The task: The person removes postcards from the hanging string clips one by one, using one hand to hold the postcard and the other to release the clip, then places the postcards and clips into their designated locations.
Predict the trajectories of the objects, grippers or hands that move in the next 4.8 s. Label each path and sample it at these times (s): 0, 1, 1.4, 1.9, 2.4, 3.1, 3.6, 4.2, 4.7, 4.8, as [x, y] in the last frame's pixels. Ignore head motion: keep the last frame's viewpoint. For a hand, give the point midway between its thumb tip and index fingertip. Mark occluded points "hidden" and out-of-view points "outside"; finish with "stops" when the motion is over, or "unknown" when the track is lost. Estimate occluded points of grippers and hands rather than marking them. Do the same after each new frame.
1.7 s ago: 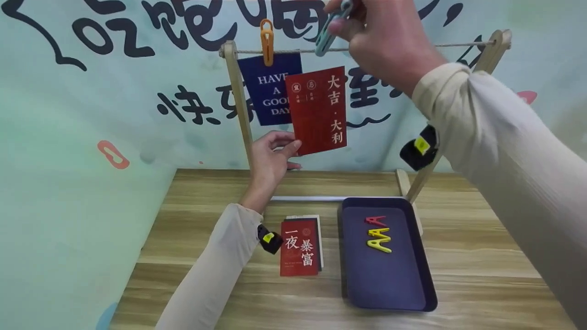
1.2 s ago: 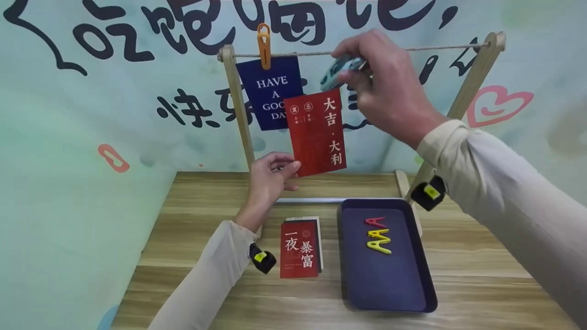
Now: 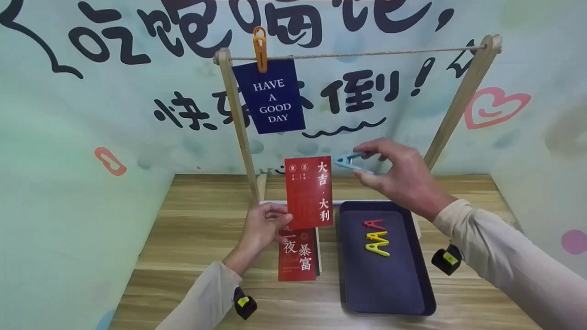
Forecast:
red 大吉·大利 postcard: [309, 192] [299, 248] [298, 253] stops
light blue clothespin: [349, 162] [362, 222] [369, 247] [376, 259] stops
left hand: [289, 207] [281, 258] [279, 264] [275, 265] [278, 262] [278, 263] [277, 261] [274, 223] [263, 193] [259, 185]
right hand: [353, 155] [365, 216] [370, 238] [377, 250] [382, 253] [384, 255] [383, 251] [379, 221] [369, 191] [365, 182]

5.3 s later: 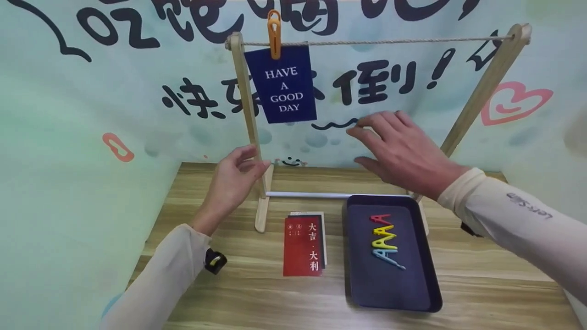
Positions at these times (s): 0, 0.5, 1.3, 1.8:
left hand: [262, 147] [271, 126] [273, 105] [271, 117]
right hand: [351, 138] [319, 79] [276, 18] [268, 25]

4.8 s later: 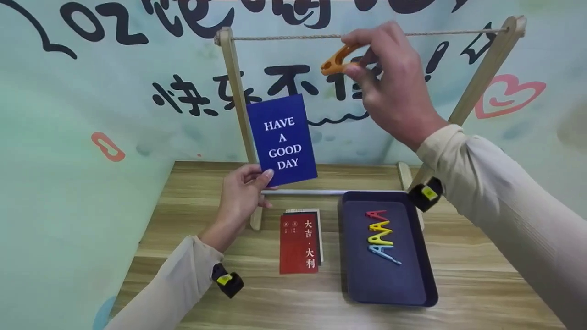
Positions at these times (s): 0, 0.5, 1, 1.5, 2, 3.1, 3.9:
blue HAVE A GOOD DAY postcard: [283, 141] [285, 160] [286, 190] [289, 215] [296, 232] [300, 242] [299, 244]
orange clothespin: [339, 60] [350, 104] [361, 153] [372, 192] [376, 227] [383, 266] [384, 266]
left hand: [271, 165] [271, 180] [274, 207] [275, 230] [282, 244] [285, 252] [282, 252]
right hand: [344, 47] [355, 100] [371, 148] [381, 186] [385, 221] [389, 260] [390, 260]

